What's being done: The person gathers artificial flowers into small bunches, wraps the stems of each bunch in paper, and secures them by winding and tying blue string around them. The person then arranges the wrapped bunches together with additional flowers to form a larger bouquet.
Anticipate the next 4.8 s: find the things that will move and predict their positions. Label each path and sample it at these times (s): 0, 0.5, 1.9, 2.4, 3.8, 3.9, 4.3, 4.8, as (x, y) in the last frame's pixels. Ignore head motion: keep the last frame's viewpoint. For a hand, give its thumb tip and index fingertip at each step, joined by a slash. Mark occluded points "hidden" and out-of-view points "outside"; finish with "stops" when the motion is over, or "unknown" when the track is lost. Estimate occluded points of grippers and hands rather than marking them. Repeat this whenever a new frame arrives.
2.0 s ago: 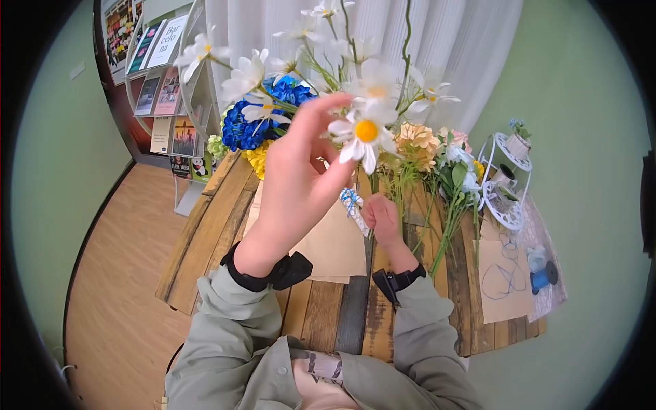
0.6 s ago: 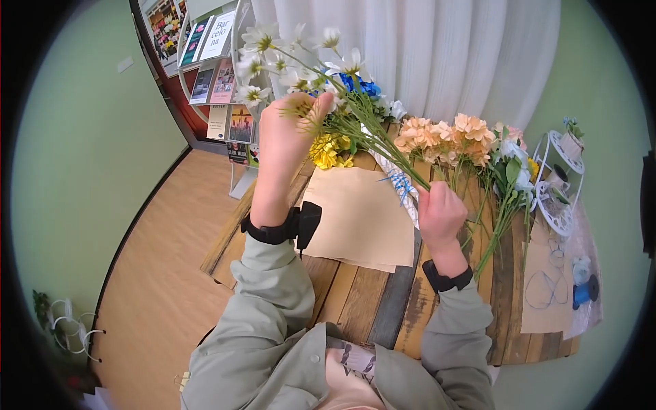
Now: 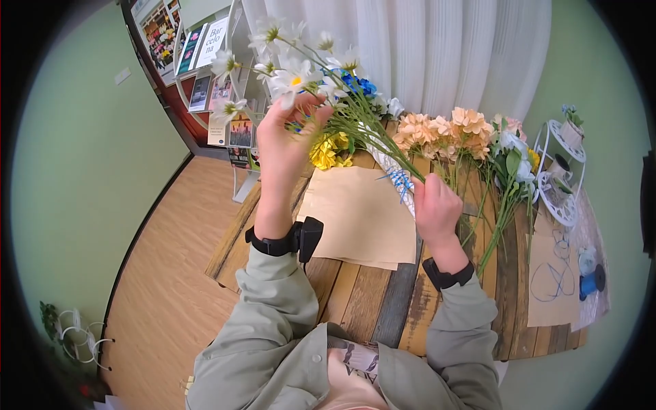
white daisy bunch: (336, 100) (340, 100) (436, 77) (420, 69) (364, 88) (354, 88) (361, 92) (357, 87)
left hand: (326, 113)/(317, 106) (331, 120)/(340, 109) (410, 187)/(409, 174) (419, 137)/(425, 99) (387, 152)/(389, 118) (384, 151)/(373, 108) (299, 117)/(306, 96) (364, 124)/(345, 111)
right hand: (412, 181)/(427, 190) (411, 183)/(423, 193) (441, 169)/(441, 196) (432, 174)/(433, 199) (413, 188)/(409, 199) (416, 185)/(411, 196) (423, 177)/(426, 191) (418, 179)/(422, 193)

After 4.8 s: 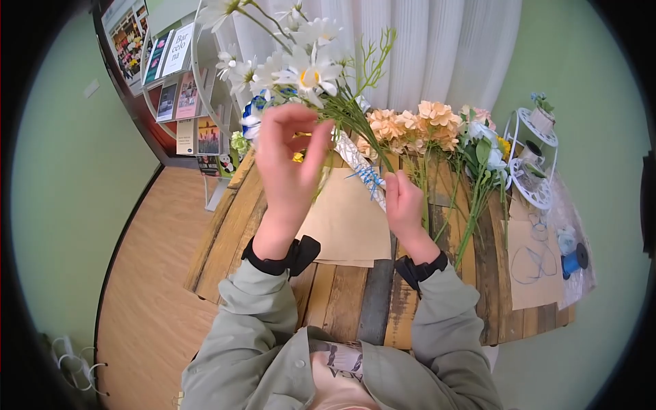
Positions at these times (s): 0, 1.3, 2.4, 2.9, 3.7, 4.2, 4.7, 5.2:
white daisy bunch: (320, 87) (370, 90) (371, 90) (375, 83) (369, 82) (376, 78) (359, 85) (371, 86)
left hand: (327, 124)/(307, 113) (295, 192)/(302, 186) (359, 148)/(348, 132) (360, 133)/(357, 124) (360, 169)/(371, 156) (316, 145)/(325, 130) (355, 138)/(367, 125) (368, 141)/(371, 130)
right hand: (387, 175)/(392, 189) (402, 176)/(404, 195) (391, 178)/(395, 201) (387, 178)/(393, 202) (383, 177)/(390, 206) (391, 175)/(396, 203) (382, 181)/(390, 206) (380, 183)/(388, 209)

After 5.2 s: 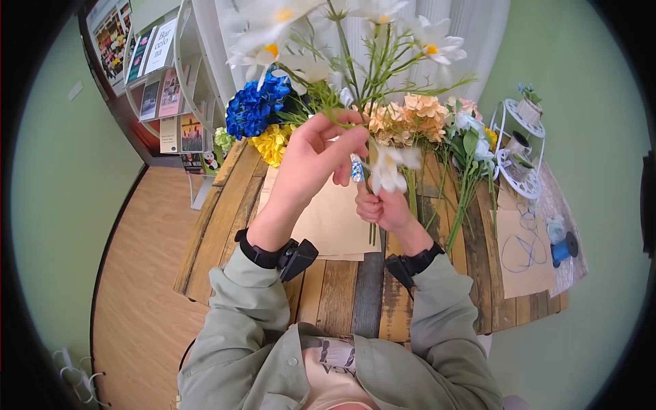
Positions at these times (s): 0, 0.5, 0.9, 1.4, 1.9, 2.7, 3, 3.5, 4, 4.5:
white daisy bunch: (359, 77) (361, 69) (376, 77) (381, 75) (377, 74) (370, 78) (368, 76) (365, 78) (362, 79) (369, 77)
left hand: (358, 133)/(361, 122) (369, 145)/(355, 118) (343, 117)/(346, 103) (348, 103)/(323, 86) (351, 113)/(355, 99) (352, 135)/(358, 123) (350, 146)/(361, 129) (360, 131)/(322, 90) (361, 128)/(354, 109) (353, 137)/(342, 107)
right hand: (369, 176)/(378, 202) (370, 176)/(377, 207) (383, 173)/(386, 204) (383, 180)/(388, 211) (380, 178)/(385, 209) (374, 178)/(379, 210) (373, 183)/(379, 216) unknown

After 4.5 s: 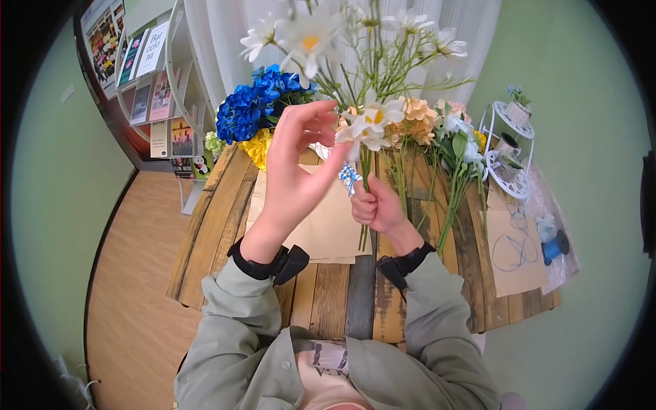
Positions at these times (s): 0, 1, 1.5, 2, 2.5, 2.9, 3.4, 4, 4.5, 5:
white daisy bunch: (359, 82) (330, 79) (362, 86) (391, 82) (354, 76) (343, 79) (268, 87) (257, 90) (298, 81) (298, 59)
left hand: (344, 141)/(333, 112) (342, 153)/(352, 140) (269, 140)/(269, 125) (326, 118)/(316, 95) (360, 167)/(359, 146) (368, 165)/(353, 169) (316, 135)/(322, 147) (296, 126)/(307, 139) (349, 162)/(349, 164) (316, 144)/(317, 147)
right hand: (372, 171)/(375, 201) (354, 177)/(360, 206) (373, 174)/(377, 202) (377, 183)/(380, 210) (373, 164)/(365, 190) (368, 173)/(358, 189) (345, 176)/(325, 187) (330, 189)/(330, 205) (349, 182)/(344, 191) (338, 186)/(342, 168)

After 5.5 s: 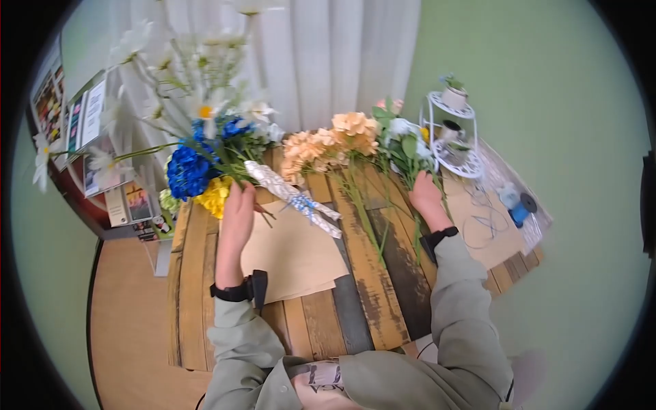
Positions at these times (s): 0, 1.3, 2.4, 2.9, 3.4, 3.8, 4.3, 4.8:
peach hydrangea bunch: (331, 146) (331, 146) (331, 116) (335, 145) stops
pink rose stem: (393, 108) (300, 132) (286, 38) (286, 130) stops
cream rose stem: hidden (384, 125) (384, 125) (384, 125) (385, 135) (404, 116) (410, 155) (369, 172)
small white flower sprig: hidden hidden hidden hidden hidden (378, 103) (364, 106) (338, 68)
left hand: (248, 187)/(252, 190) (266, 190)/(271, 194) (258, 190)/(264, 194) (261, 189)/(267, 196) (254, 191)/(261, 195) (252, 191)/(260, 194) (257, 190)/(264, 196) (276, 194)/(283, 198)
right hand: (415, 187)/(421, 179) (354, 205)/(364, 194) (334, 167)/(338, 178) (364, 200)/(373, 205) (373, 165)/(376, 159) (385, 164)/(389, 151) (386, 169)/(389, 159) (349, 172)/(342, 170)

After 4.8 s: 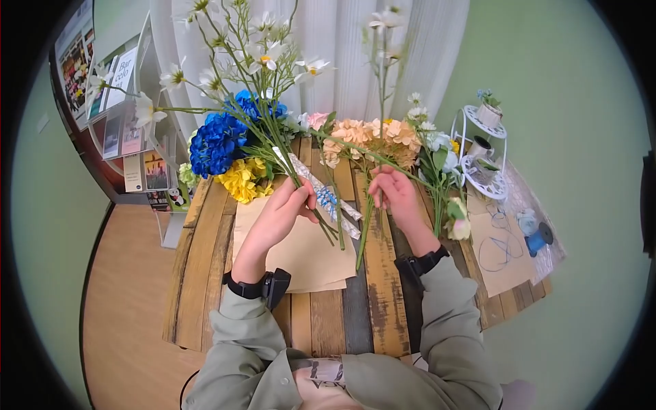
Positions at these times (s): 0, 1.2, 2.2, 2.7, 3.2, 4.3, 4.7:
white daisy bunch: (246, 97) (262, 96) (263, 113) (261, 122) (261, 120) (258, 118) (221, 123)
cream rose stem: (425, 187) (489, 137) (160, 166) (213, 141) (157, 166) (156, 137) (409, 32)
small white flower sprig: (384, 67) (293, 81) (273, 89) hidden hidden hidden hidden
left hand: (304, 186)/(311, 192) (314, 190)/(321, 194) (324, 194)/(331, 194) (317, 190)/(322, 190) (312, 188)/(321, 183) (323, 191)/(328, 197) (296, 180)/(301, 188)
right hand: (381, 176)/(374, 172) (376, 188)/(371, 193) (313, 188)/(321, 185) (318, 173)/(306, 163) (324, 222)/(319, 202) (335, 213)/(323, 209) (398, 180)/(388, 176)

